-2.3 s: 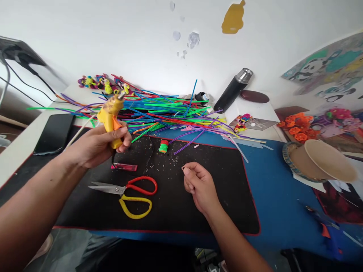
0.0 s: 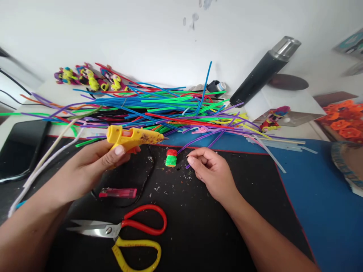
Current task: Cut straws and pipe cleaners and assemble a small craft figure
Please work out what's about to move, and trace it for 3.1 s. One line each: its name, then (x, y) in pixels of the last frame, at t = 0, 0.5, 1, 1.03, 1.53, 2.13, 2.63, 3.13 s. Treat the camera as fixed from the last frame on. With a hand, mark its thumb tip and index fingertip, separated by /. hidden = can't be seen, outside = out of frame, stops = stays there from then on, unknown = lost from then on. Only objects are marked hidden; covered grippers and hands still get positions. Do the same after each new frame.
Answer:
yellow hot glue gun: (130, 138) (106, 134) (52, 125) (53, 125) (72, 70) (120, 124) (130, 157) (134, 161)
right hand: (186, 158)/(188, 161) (185, 162)/(188, 163) (182, 165)/(186, 165) (182, 165)/(186, 165) (186, 165)/(186, 165) (183, 171)/(183, 172) (182, 171)/(182, 172) (181, 172)/(180, 174)

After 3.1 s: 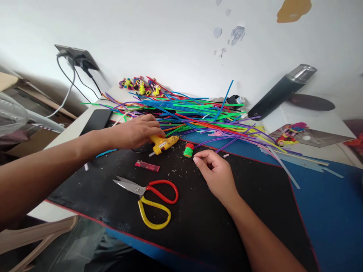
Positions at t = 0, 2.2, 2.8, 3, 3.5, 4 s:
right hand: (195, 158)/(194, 161) (214, 149)/(212, 151) (244, 152)/(242, 152) stops

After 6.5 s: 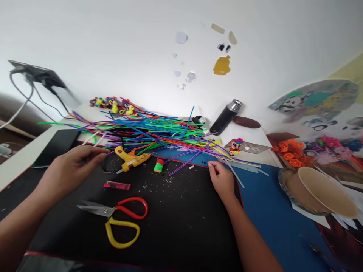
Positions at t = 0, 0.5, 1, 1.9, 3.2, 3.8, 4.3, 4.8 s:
yellow hot glue gun: (131, 160) (131, 160) (131, 160) (136, 160) (145, 168) stops
black pipe cleaner: (123, 141) (123, 141) (123, 141) (123, 141) (123, 141) (123, 141) (124, 144) (114, 143)
left hand: (105, 156)/(106, 155) (90, 158)/(94, 159) (73, 153)/(78, 153) (130, 168)/(127, 164) (143, 176)/(139, 175) (121, 169)/(119, 170) (114, 153)/(122, 153) (113, 142)/(118, 144)
right hand: (210, 165)/(208, 164) (212, 164)/(210, 165) (172, 161)/(170, 161) (176, 161)/(173, 160) (168, 165)/(164, 166) (165, 167)/(162, 168) (163, 169)/(160, 170) (162, 170)/(158, 170)

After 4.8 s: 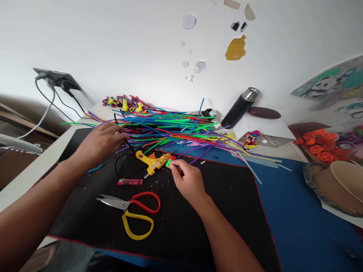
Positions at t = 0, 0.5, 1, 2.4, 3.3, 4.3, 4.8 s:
black pipe cleaner: (125, 139) (165, 138) (174, 142) (174, 148) (177, 150) (169, 137) (168, 135)
left hand: (125, 138)/(130, 140) (161, 140)/(168, 135) (165, 141)/(170, 142) (169, 146)/(173, 147) (174, 150)/(169, 154) (165, 137)/(162, 139) (164, 134)/(162, 137)
right hand: (173, 165)/(169, 166) (176, 159)/(173, 161) (180, 146)/(181, 149) (184, 150)/(180, 152) (181, 152)/(178, 151) (122, 228)/(135, 205) (131, 217)/(136, 207)

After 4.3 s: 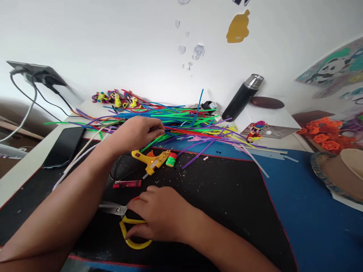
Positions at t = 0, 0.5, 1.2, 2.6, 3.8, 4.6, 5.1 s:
scissors with red and yellow handles: (126, 213) (126, 211) (128, 207) (166, 157) (178, 157) (179, 164) (180, 164)
black pipe cleaner: (167, 132) (166, 129) (164, 129) (153, 109) (160, 121) (170, 126) (177, 131)
left hand: (163, 131)/(160, 135) (162, 129)/(160, 133) (162, 128)/(159, 134) (153, 110)/(147, 122) (160, 115)/(155, 124) (169, 128)/(163, 135) (180, 136)/(173, 142)
right hand: (120, 238)/(133, 210) (130, 224)/(135, 211) (129, 230)/(135, 211) (168, 159)/(162, 155) (188, 153)/(162, 152) (169, 156)/(162, 160) (167, 156)/(168, 159)

